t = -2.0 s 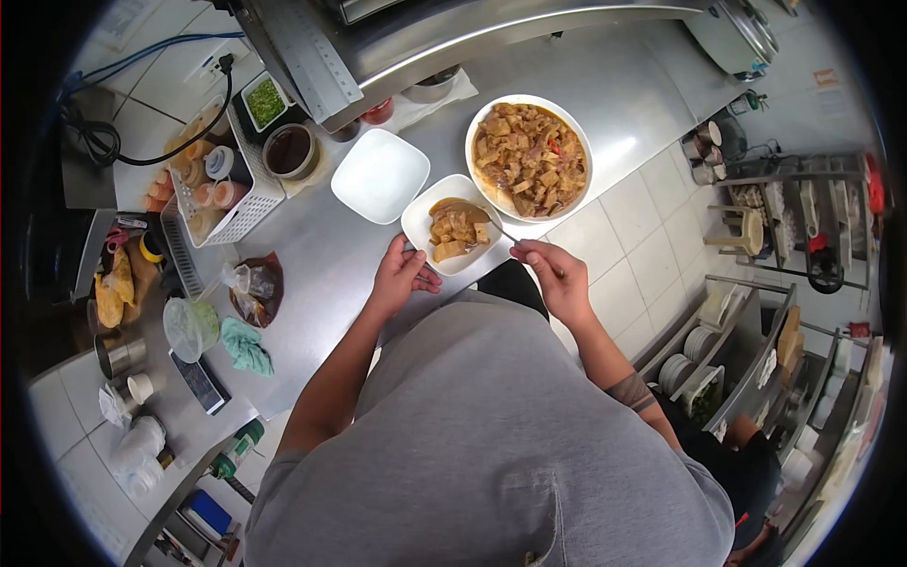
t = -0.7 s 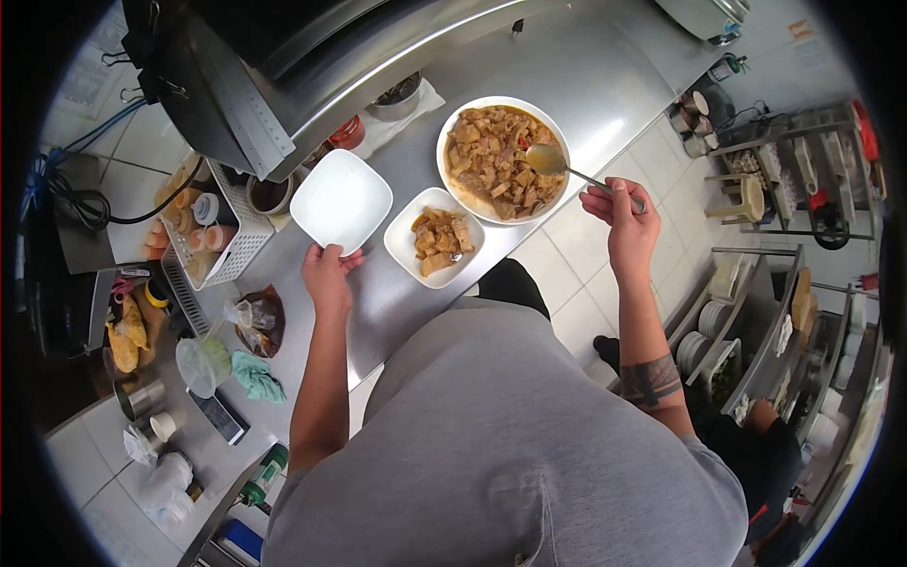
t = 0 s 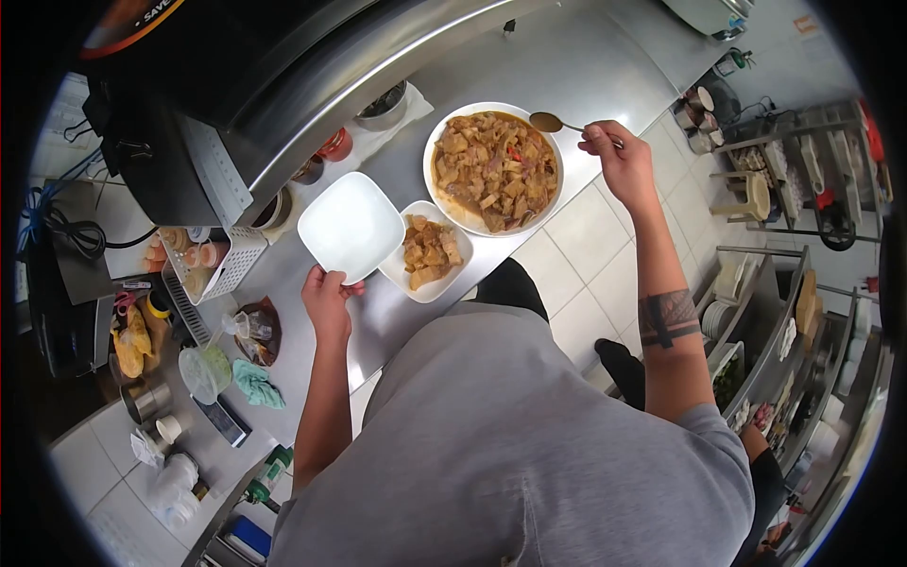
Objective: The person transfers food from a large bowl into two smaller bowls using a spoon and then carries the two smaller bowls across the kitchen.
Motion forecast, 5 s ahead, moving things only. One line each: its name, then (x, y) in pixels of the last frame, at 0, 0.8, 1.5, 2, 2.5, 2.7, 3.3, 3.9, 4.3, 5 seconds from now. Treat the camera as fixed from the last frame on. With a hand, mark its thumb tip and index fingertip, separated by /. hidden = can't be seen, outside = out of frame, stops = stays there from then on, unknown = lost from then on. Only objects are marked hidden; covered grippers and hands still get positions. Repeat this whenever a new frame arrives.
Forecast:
metal serving spoon: (572, 128) (559, 144) (561, 152) (565, 148) (565, 140) (521, 153) (574, 122) (552, 133) (550, 138) (549, 142)
small white square bowl: (351, 228) (359, 221) (369, 215) (374, 210) (425, 176) (454, 173) (431, 176) (413, 198) stops
left hand: (341, 272)/(342, 263) (347, 265)/(350, 256) (352, 262)/(355, 253) (357, 256)/(360, 249) (403, 211)/(404, 210) (426, 207)/(428, 205) (406, 221)/(409, 215) (389, 242)/(393, 234) stops
right hand: (595, 128)/(590, 130) (599, 132)/(587, 141) (596, 139)/(584, 148) (610, 137)/(596, 145) (618, 127)/(600, 135) (572, 131)/(556, 143) (628, 119)/(609, 124) (585, 120)/(574, 129) (585, 128)/(573, 135) (578, 128)/(568, 138)

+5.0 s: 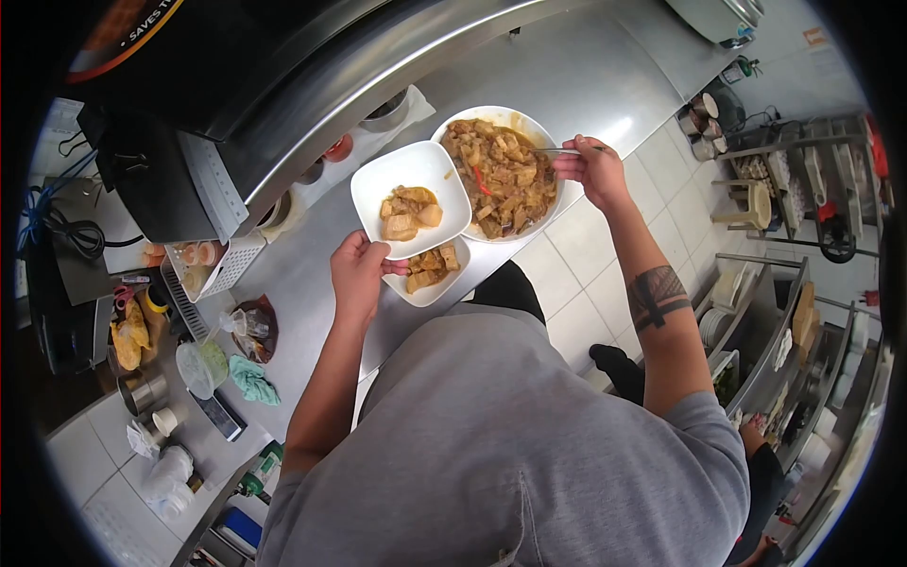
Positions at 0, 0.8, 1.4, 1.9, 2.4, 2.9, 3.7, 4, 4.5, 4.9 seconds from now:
metal serving spoon: (550, 150) (556, 143) (508, 152) (566, 123) (549, 154) (559, 152) (507, 164) (551, 135) (551, 150) (550, 144)
small white square bowl: (411, 200) (411, 188) (443, 171) (426, 172) (409, 187) (414, 186) (451, 171) (441, 174) (412, 185) (417, 189)
left hand: (386, 244)/(390, 239) (385, 229)/(390, 226) (414, 210)/(418, 208) (400, 214)/(405, 212) (384, 231)/(388, 227) (387, 227)/(391, 224) (420, 210)/(425, 208) (412, 213)/(417, 211) (387, 227)/(391, 226) (390, 231)/(394, 228)
right hand: (580, 137)/(570, 146) (596, 131)/(583, 138) (551, 133)/(537, 145) (617, 121)/(598, 125) (579, 140)/(568, 149) (597, 146)/(584, 151) (555, 160)/(540, 169) (605, 132)/(585, 138) (586, 141)/(573, 148) (588, 138)/(574, 144)

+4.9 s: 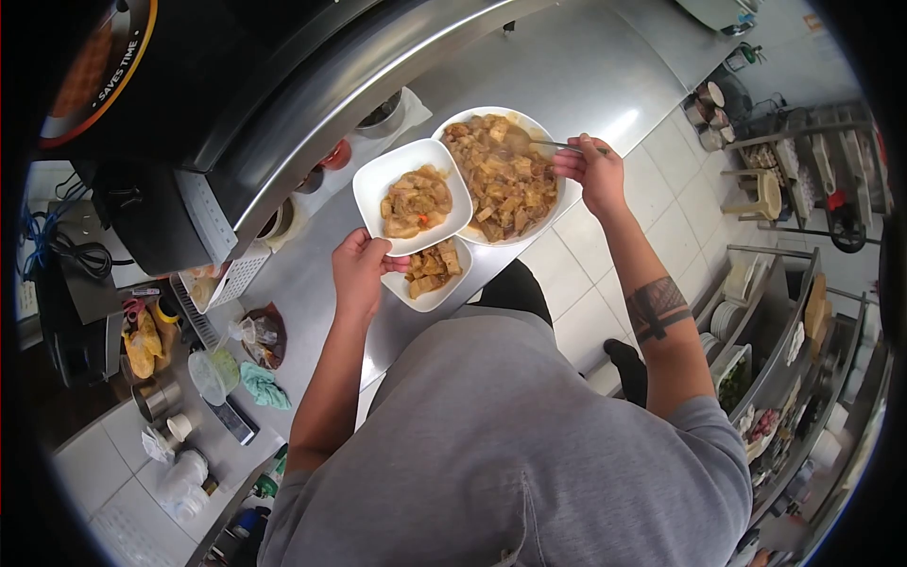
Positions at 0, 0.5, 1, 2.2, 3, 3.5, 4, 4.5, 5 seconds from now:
metal serving spoon: (548, 143) (552, 151) (554, 145) (556, 144) (554, 146) (477, 236) (451, 253) (464, 242) (470, 226)
small white square bowl: (412, 197) (414, 199) (416, 198) (372, 202) (358, 228) (334, 256) (331, 274) (333, 264) (333, 260)
left hand: (387, 241)/(392, 237) (388, 241)/(393, 237) (388, 241)/(395, 235) (352, 245)/(356, 243) (342, 268)/(345, 264) (324, 293)/(327, 288) (323, 309)/(327, 305) (321, 299)/(325, 295) (322, 294)/(324, 287)
right hand: (586, 135)/(573, 142) (585, 146)/(570, 150) (599, 146)/(581, 149) (596, 150)/(584, 152) (605, 144)/(587, 149) (514, 216)/(504, 226) (484, 246)/(475, 247) (499, 224)/(487, 234) (521, 208)/(504, 217)

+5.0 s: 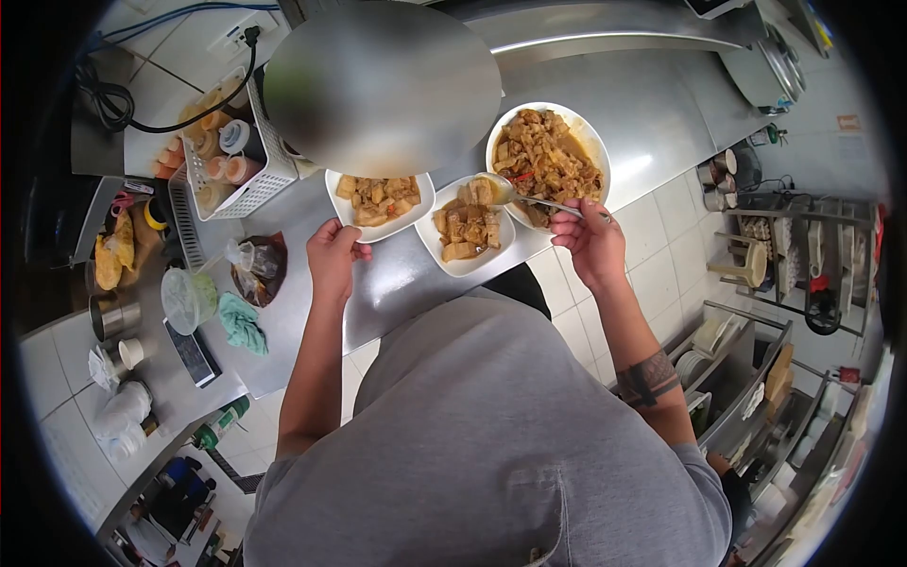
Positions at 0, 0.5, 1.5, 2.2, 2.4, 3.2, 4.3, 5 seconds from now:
metal serving spoon: (536, 201) (530, 210) (531, 180) (601, 161) (600, 164) (605, 180) (601, 166) (613, 165)
small white square bowl: (380, 197) (381, 198) (414, 200) (401, 195) (401, 196) (393, 197) (408, 187) (423, 188)
left hand: (357, 229)/(359, 223) (358, 228)/(361, 225) (385, 235)/(390, 230) (374, 228)/(377, 220) (373, 229)/(376, 220) (369, 227)/(371, 221) (379, 220)/(383, 215) (392, 221)/(396, 214)
right hand: (589, 198)/(569, 203) (576, 204)/(557, 209) (595, 184)/(572, 187) (639, 174)/(624, 173) (644, 177)/(627, 176) (651, 192)/(632, 192) (638, 175)/(623, 175) (660, 184)/(643, 181)

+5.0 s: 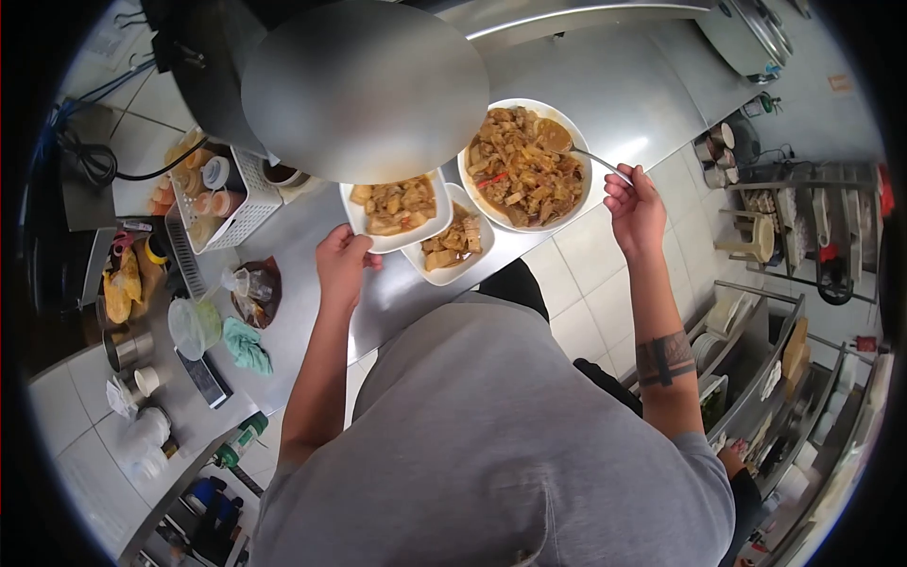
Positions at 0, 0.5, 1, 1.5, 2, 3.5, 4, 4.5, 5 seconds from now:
metal serving spoon: (588, 155) (506, 196) (493, 205) (487, 234) (586, 158) hidden hidden hidden hidden
small white square bowl: (395, 203) (439, 196) (393, 201) (342, 209) (347, 233) (339, 531) (318, 565) outside outside
small white square bowl: (452, 238) (452, 238) (452, 238) (452, 238) (452, 238) (349, 404) (272, 529) (253, 563) (239, 565)
left hand: (368, 238)/(372, 230) (406, 235)/(410, 229) (367, 242)/(372, 237) (324, 252)/(328, 247) (335, 281)/(338, 271) (362, 539)/(361, 535) outside/(335, 566) outside outside
right hand: (640, 169)/(622, 168) (563, 188)/(539, 194) (559, 196)/(534, 201) (536, 235)/(520, 239) (631, 171)/(616, 169) (381, 405)/(380, 401) (272, 518)/(274, 515) (247, 550)/(250, 549) (236, 559)/(238, 557)

